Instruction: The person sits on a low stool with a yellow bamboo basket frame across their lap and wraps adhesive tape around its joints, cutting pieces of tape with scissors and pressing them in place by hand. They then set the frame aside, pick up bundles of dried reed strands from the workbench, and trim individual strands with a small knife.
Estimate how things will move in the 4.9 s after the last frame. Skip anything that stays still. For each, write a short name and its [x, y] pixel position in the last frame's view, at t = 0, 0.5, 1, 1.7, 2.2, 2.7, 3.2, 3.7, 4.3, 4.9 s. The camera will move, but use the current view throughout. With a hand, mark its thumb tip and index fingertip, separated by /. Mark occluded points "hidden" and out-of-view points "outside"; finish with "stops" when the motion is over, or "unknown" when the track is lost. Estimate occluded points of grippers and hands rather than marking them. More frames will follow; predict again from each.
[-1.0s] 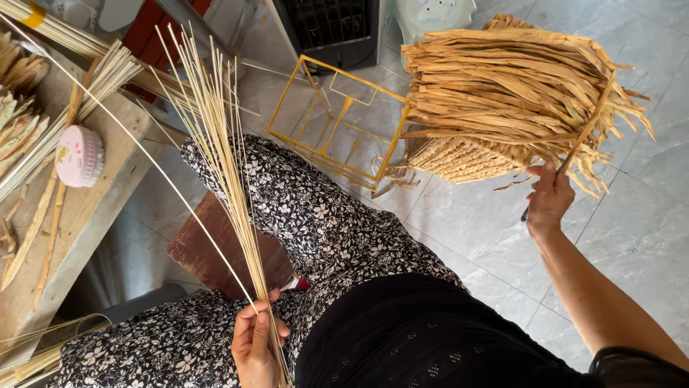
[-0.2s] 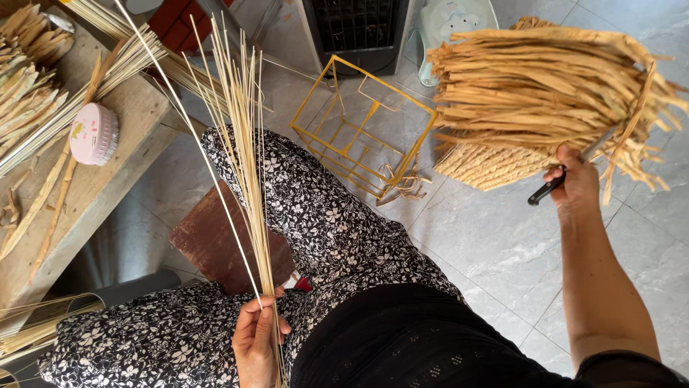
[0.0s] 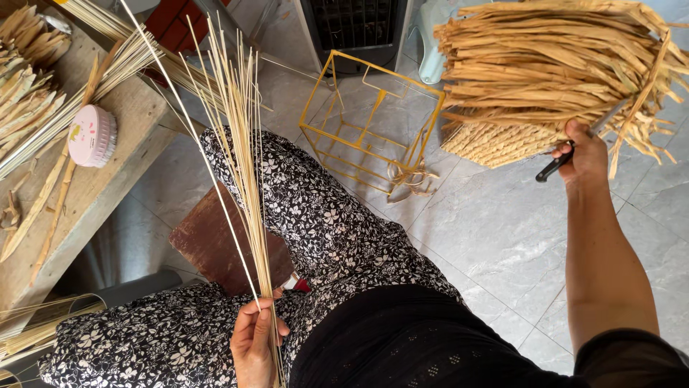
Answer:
small black-handled knife: [577, 144] [593, 129] [596, 169] [442, 153] [459, 147] [356, 266] [245, 307] [242, 324] [273, 249] [367, 160]
single long pale reed strand: [207, 160] [207, 160] [186, 171] [192, 171] [283, 169] [178, 215] [216, 204] [230, 199] [258, 210] [274, 267]
bundle of thin pale reed strands: [251, 205] [249, 202] [238, 211] [235, 211] [266, 241] stops
tied bundle of wide golden dried reeds: [558, 67] [545, 61] [278, 250] stops
yellow basket frame: [371, 126] [371, 126] [371, 126] [352, 145] [373, 151] [339, 185] stops
left hand: [263, 311]/[270, 301] [261, 310]/[268, 300] [240, 323]/[248, 311] [242, 328]/[250, 316] [233, 338]/[243, 324] [202, 367]/[218, 349] [222, 383]/[238, 365] outside/[217, 372] outside/[212, 382] outside
right hand: [570, 115]/[577, 124] [590, 93]/[589, 99] [595, 136]/[582, 133] [427, 143]/[431, 116] [438, 138]/[446, 126] [326, 235]/[316, 242] [217, 311]/[199, 302] [216, 324]/[203, 315] [256, 240]/[243, 233] [359, 129]/[350, 119]

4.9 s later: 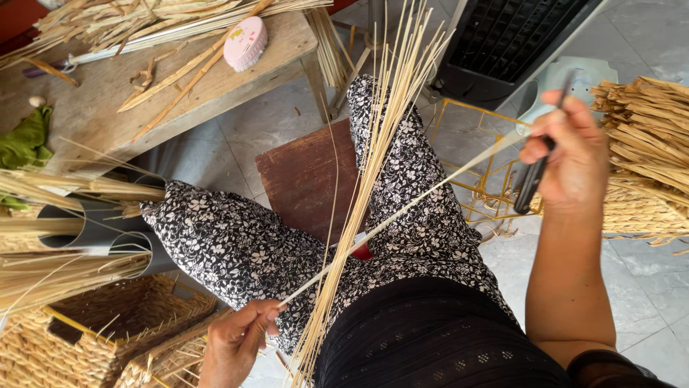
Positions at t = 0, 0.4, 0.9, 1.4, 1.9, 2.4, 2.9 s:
small black-handled knife: [545, 145] [423, 230] [388, 225] [374, 232] [431, 179] [505, 151] [384, 235]
single long pale reed strand: [415, 202] [443, 154] [442, 142] [432, 155] [418, 162] [410, 197] [373, 158]
left hand: [273, 310]/[281, 303] [295, 297]/[306, 291] [322, 271]/[316, 253] [317, 273]/[326, 268] [303, 292]/[314, 289] [288, 302]/[297, 295] [304, 274]/[314, 268]
right hand: [558, 115]/[551, 104] [416, 215]/[393, 185] [373, 212]/[357, 208] [366, 227]/[350, 215] [424, 166]/[412, 153] [507, 124]/[502, 107] [379, 228]/[357, 200]

